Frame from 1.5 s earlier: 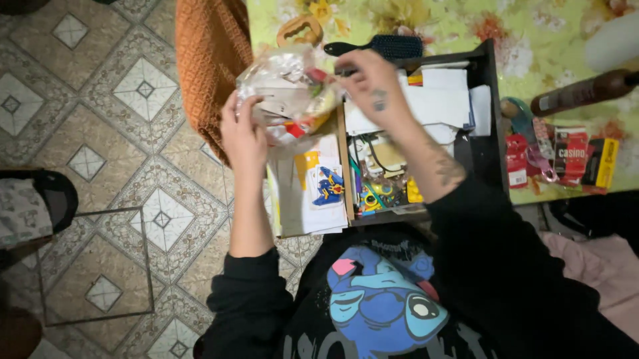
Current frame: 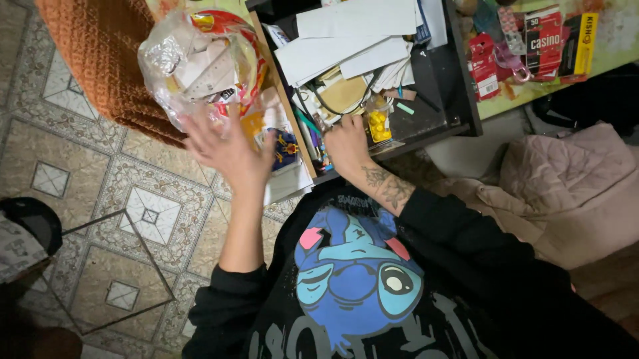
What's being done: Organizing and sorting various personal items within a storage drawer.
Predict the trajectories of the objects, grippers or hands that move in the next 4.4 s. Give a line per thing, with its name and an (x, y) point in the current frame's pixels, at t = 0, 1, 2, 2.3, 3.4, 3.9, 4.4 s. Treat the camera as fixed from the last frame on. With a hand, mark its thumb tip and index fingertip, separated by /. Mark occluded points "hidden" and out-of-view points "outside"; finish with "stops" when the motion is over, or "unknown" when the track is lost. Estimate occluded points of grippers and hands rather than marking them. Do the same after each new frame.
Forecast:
green pen: (309, 122) (478, 97) (547, 89) (537, 92) (490, 98) (424, 98) (441, 94)
black pen with blue ends: hidden (382, 123) (505, 99) (478, 106) (443, 111) (392, 112) (414, 116)
light teal pen: hidden hidden hidden hidden (370, 96) (374, 108) (424, 95)
pink figure keychain with strap: hidden hidden hidden hidden (466, 100) (369, 110) (396, 100)
left hand: (270, 132)/(226, 98) (359, 138)/(355, 136) (404, 116)/(400, 116) (412, 114)/(419, 105) (375, 120)/(366, 130) (387, 148)/(382, 148) (326, 135)/(316, 123)
right hand: (332, 141)/(337, 142) (449, 111)/(446, 103) (507, 96)/(487, 88) (477, 107)/(463, 102) (446, 119)/(437, 114) (394, 121)/(384, 114) (419, 105)/(408, 107)

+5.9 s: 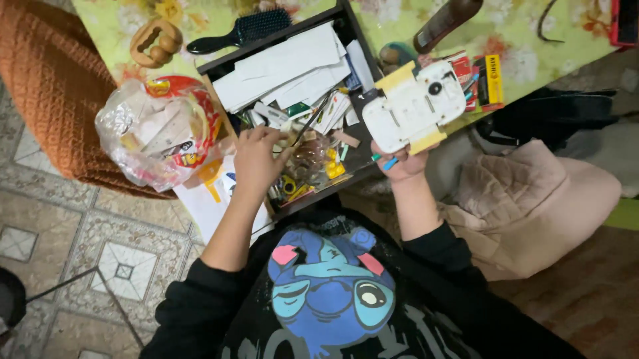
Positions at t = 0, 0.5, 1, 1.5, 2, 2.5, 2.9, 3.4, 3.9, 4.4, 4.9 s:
clear plastic bag with red and yellow print: (160, 130) (160, 130) (160, 130) (160, 130) (154, 118) (155, 108) (145, 122) stops
green pen: (376, 158) (424, 110) (318, 122) (201, 136) (149, 120) (165, 116) (179, 113) (201, 108) (201, 108) hidden hidden
black pen with blue ends: (390, 165) (367, 173) (297, 166) (219, 158) hidden hidden hidden (210, 104) stops
white and yellow plastic toy car: (413, 108) (369, 130) (332, 139) (186, 166) (157, 172) (168, 110) (189, 98) (138, 127) stops
brown item in clear wrapper: (310, 157) (310, 157) (310, 157) (310, 157) (310, 157) (310, 157) (310, 157) (339, 137) (352, 128) (357, 111) (342, 119)
left hand: (291, 148)/(286, 137) (334, 153)/(333, 143) (282, 161)/(288, 153) (203, 193)/(196, 197) (185, 196)/(181, 198) (186, 125)/(188, 130) (224, 107)/(212, 109) (300, 154)/(296, 146) (303, 145)/(303, 130) (315, 137)/(318, 128) (316, 135)/(309, 137)
right hand: (435, 138)/(406, 132) (396, 147)/(367, 124) (372, 148)/(377, 125) (252, 161)/(243, 158) (224, 119)/(219, 112) (239, 88)/(243, 85) (289, 74)/(284, 65) (332, 158)/(337, 140) (367, 141)/(370, 131) (396, 125)/(389, 111) (384, 124)/(374, 114)

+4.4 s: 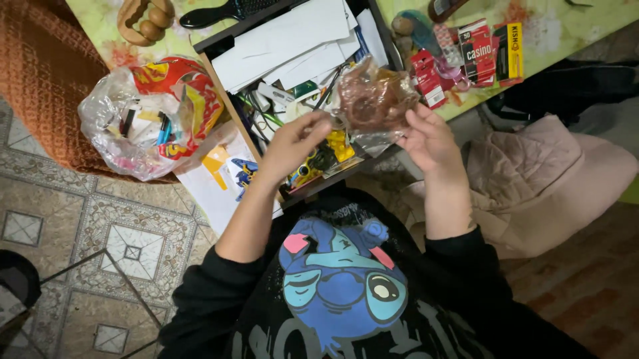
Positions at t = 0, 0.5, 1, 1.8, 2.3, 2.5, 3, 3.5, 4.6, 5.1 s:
brown item in clear wrapper: (373, 102) (357, 113) (363, 124) (374, 128) (387, 141) (386, 141) (364, 140) (372, 140) (433, 150) outside
left hand: (327, 128)/(330, 118) (328, 127)/(320, 128) (348, 158)/(336, 136) (359, 169)/(349, 135) (351, 164)/(343, 165) (351, 161)/(346, 160) (353, 152)/(344, 119) (362, 163)/(353, 153) (390, 176)/(389, 162) (495, 283)/(505, 281)
right hand: (412, 112)/(405, 97) (402, 114)/(390, 102) (421, 113)/(407, 84) (443, 115)/(419, 92) (418, 129)/(421, 126) (423, 129)/(422, 124) (403, 138)/(404, 129) (406, 143)/(402, 127) (469, 161)/(475, 146) outside

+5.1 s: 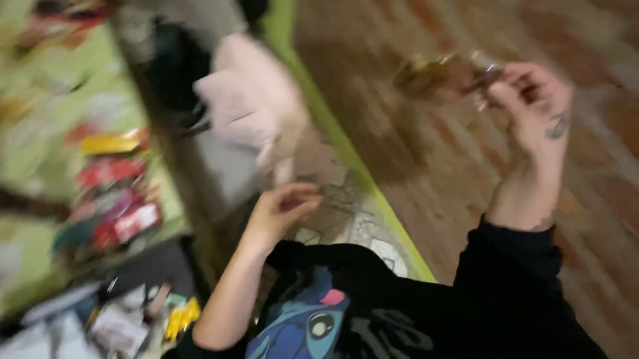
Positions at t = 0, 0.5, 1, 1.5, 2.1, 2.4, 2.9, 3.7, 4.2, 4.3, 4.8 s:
brown item in clear wrapper: (447, 80) outside outside (276, 120) (188, 39) (138, 62) (119, 113) stops
pink figure keychain with strap: hidden hidden hidden hidden (222, 245) (222, 245) (205, 269) (169, 319) (172, 296) (171, 296) (166, 298)
left hand: (314, 205)/(318, 191) (328, 191)/(327, 180) (337, 177)/(333, 165) (262, 157)/(252, 145) (187, 346)/(180, 341) (216, 344)/(199, 348) (186, 299)/(177, 303) outside outside outside outside
right hand: (495, 88)/(502, 76) outside outside (299, 103)/(293, 99) (203, 25)/(200, 22) (141, 63)/(131, 54) (181, 253)/(178, 256) (183, 332)/(172, 334) (139, 321)/(138, 339) (121, 297)/(141, 333) (125, 279)/(143, 321)

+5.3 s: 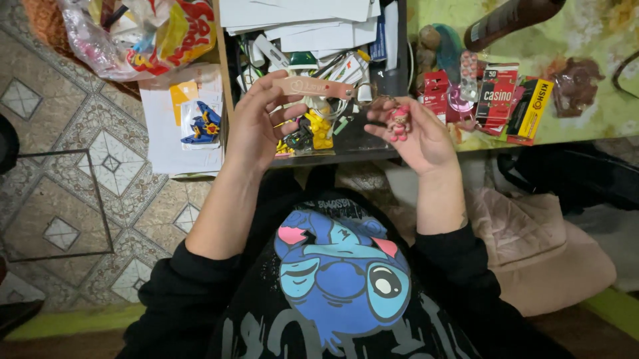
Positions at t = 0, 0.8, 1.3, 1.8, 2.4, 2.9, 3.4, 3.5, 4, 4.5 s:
clear plastic bag with red and yellow print: (135, 34) (173, 34) (207, 31) (200, 28) (220, 47) (219, 42) (232, 27) (234, 23) (229, 42) (230, 41)
pink figure keychain with strap: (359, 100) (262, 94) (224, 6) outside stops
blue and yellow winged toy: (204, 125) (204, 125) (204, 125) (204, 125) (204, 125) (268, 136) (416, 90) (408, 79) (234, 59) hidden
left hand: (272, 90)/(282, 76) (134, 70)/(108, 69) (155, 76)/(118, 60) (183, 55)/outside (201, 72)/(160, 34) (207, 70)/(167, 31) (226, 80)/(191, 27) (232, 88)/(199, 32) (228, 101)/(189, 50) (218, 117)/(210, 84)
right hand: (419, 102)/(392, 104) (281, 68)/(249, 62) (185, 35)/(192, 16) unknown

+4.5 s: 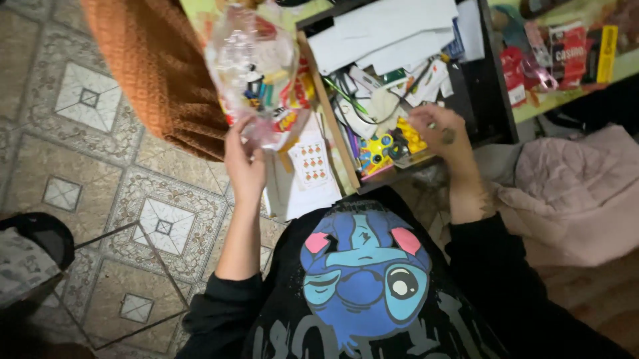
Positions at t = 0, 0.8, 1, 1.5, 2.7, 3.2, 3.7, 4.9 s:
clear plastic bag with red and yellow print: (258, 75) (276, 88) stops
yellow fidget spinner: (377, 151) (377, 151) (377, 151) (387, 129) (466, 112) (475, 108) (564, 122) (227, 65)
left hand: (259, 145)/(247, 117) (342, 171)/(345, 160) (353, 169)/(359, 156) (369, 137)/(372, 136) (381, 116)/(363, 109) (405, 145)/(375, 140) (378, 145)/(345, 143) (349, 147)/(347, 133)
right hand: (411, 124)/(411, 116) (383, 157)/(393, 144) (381, 151)/(387, 145) (442, 117)/(431, 117) (458, 114)/(549, 58) (469, 111)/(553, 68) (555, 122)/(607, 148) (405, 138)/(412, 123)

